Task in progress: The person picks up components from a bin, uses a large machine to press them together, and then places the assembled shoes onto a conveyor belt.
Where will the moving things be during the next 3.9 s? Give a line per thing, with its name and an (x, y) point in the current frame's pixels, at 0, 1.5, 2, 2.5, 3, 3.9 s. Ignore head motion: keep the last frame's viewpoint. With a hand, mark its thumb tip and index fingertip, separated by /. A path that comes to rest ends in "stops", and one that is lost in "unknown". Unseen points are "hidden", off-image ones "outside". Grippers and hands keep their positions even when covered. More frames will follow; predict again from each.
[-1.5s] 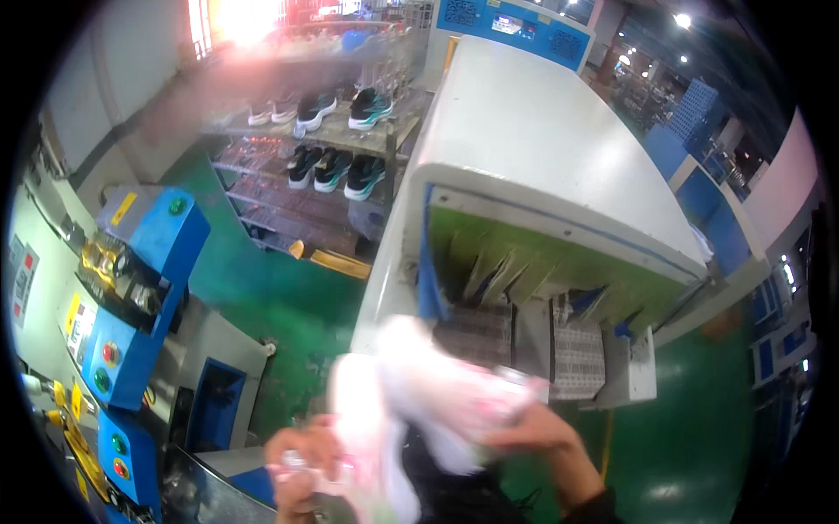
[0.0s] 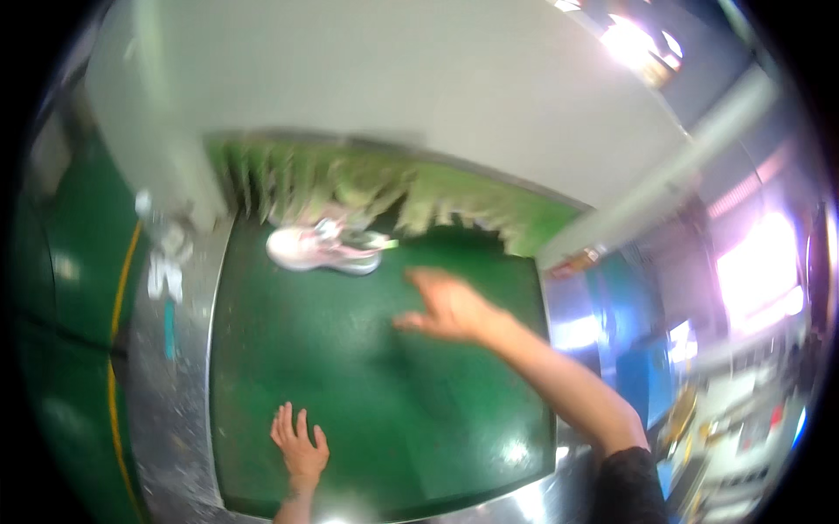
pink and white sneaker: (328, 249) outside hidden hidden outside outside
left hand: (314, 430)/(301, 412) outside outside outside outside outside
right hand: (408, 325)/(415, 280) outside unknown

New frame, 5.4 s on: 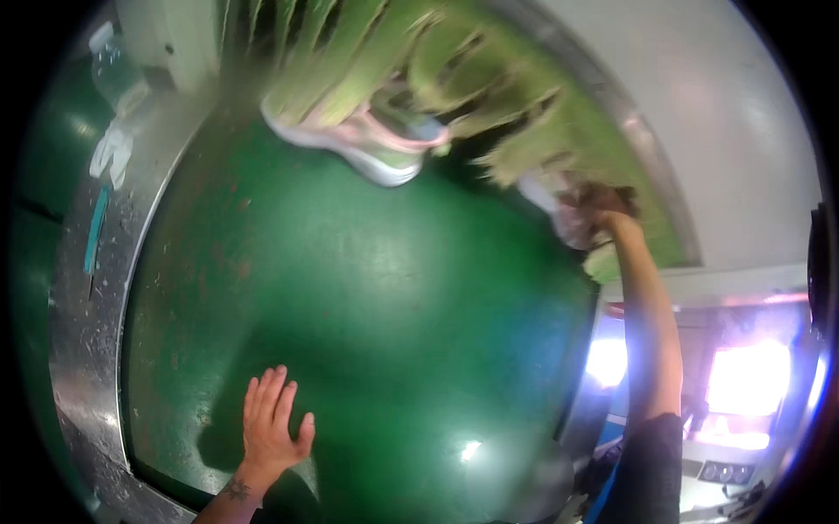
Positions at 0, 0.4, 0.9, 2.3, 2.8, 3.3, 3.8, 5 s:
pink and white sneaker: (561, 207) (508, 412) hidden (644, 466) (666, 476) stops
pink and white sneaker: (357, 138) (357, 138) (357, 138) (357, 138) (357, 138) (357, 138) (357, 138) (362, 313)
right hand: (539, 205)/(554, 177) (514, 435)/(549, 392) outside (652, 459)/(652, 465) outside/(656, 517) outside outside (397, 408)/(444, 368)

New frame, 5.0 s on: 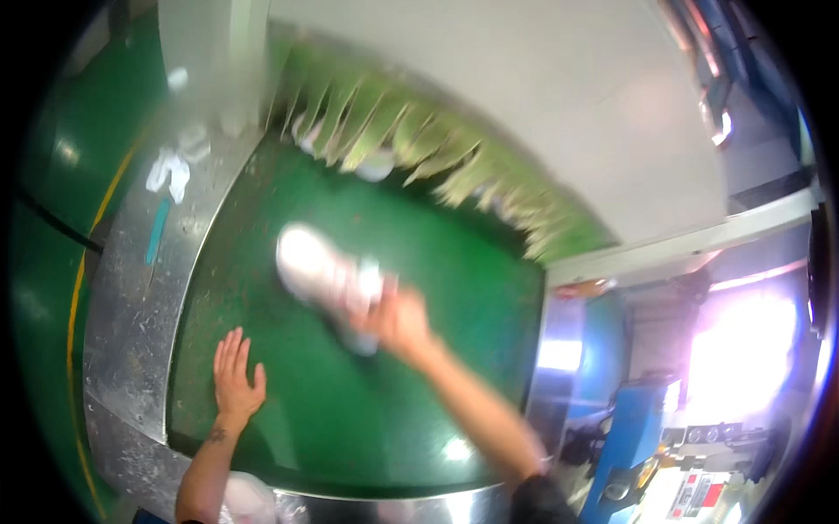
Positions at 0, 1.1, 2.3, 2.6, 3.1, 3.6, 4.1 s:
pink and white sneaker: outside outside outside outside outside outside (366, 491)
pink and white sneaker: (330, 283) hidden outside outside outside outside hidden

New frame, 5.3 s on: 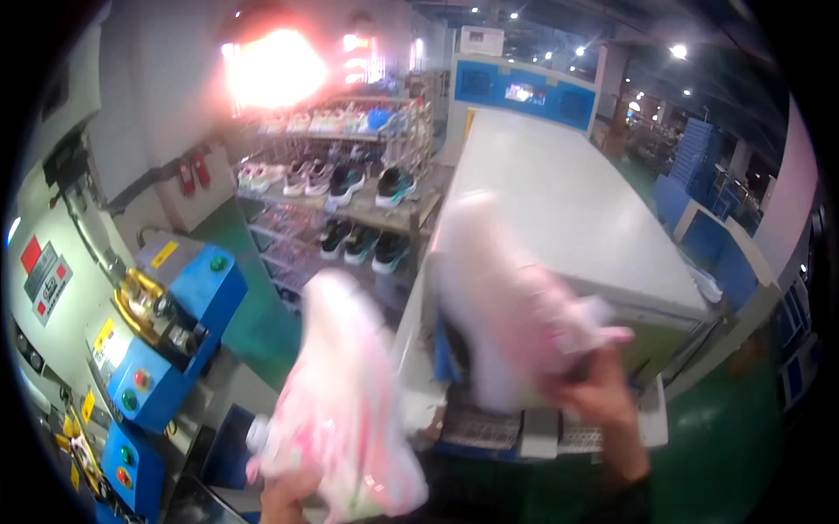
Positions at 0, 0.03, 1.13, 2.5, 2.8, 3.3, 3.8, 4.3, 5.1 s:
pink and white sneaker: (518, 308) (579, 295) hidden hidden hidden hidden hidden hidden hidden
pink and white sneaker: (341, 406) (380, 379) hidden hidden hidden hidden hidden hidden hidden
pink and white sneaker: (102, 491) (102, 491) (102, 491) (102, 491) (102, 491) (102, 491) (92, 476) outside outside
pink and white sneaker: hidden hidden hidden hidden outside (124, 477) (128, 476) (119, 465) (103, 474)
left hand: (316, 452)/(319, 427) (363, 419)/(363, 391) outside unknown
right hand: (536, 387)/(542, 330) (587, 363)/(596, 311) outside unknown

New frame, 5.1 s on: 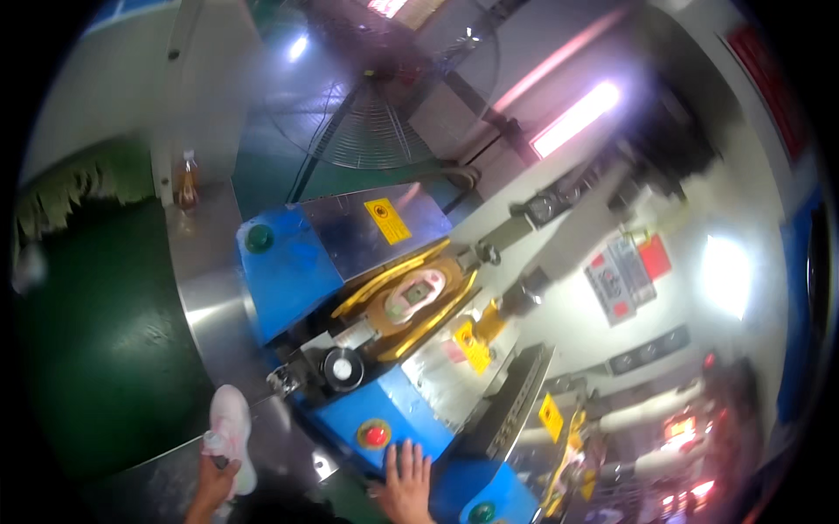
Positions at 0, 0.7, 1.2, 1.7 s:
pink and white sneaker: (28, 267) (28, 267) (28, 267) (47, 393)
right hand: (380, 470)/(407, 438) outside (57, 393)/(58, 362) (61, 406)/(59, 391)

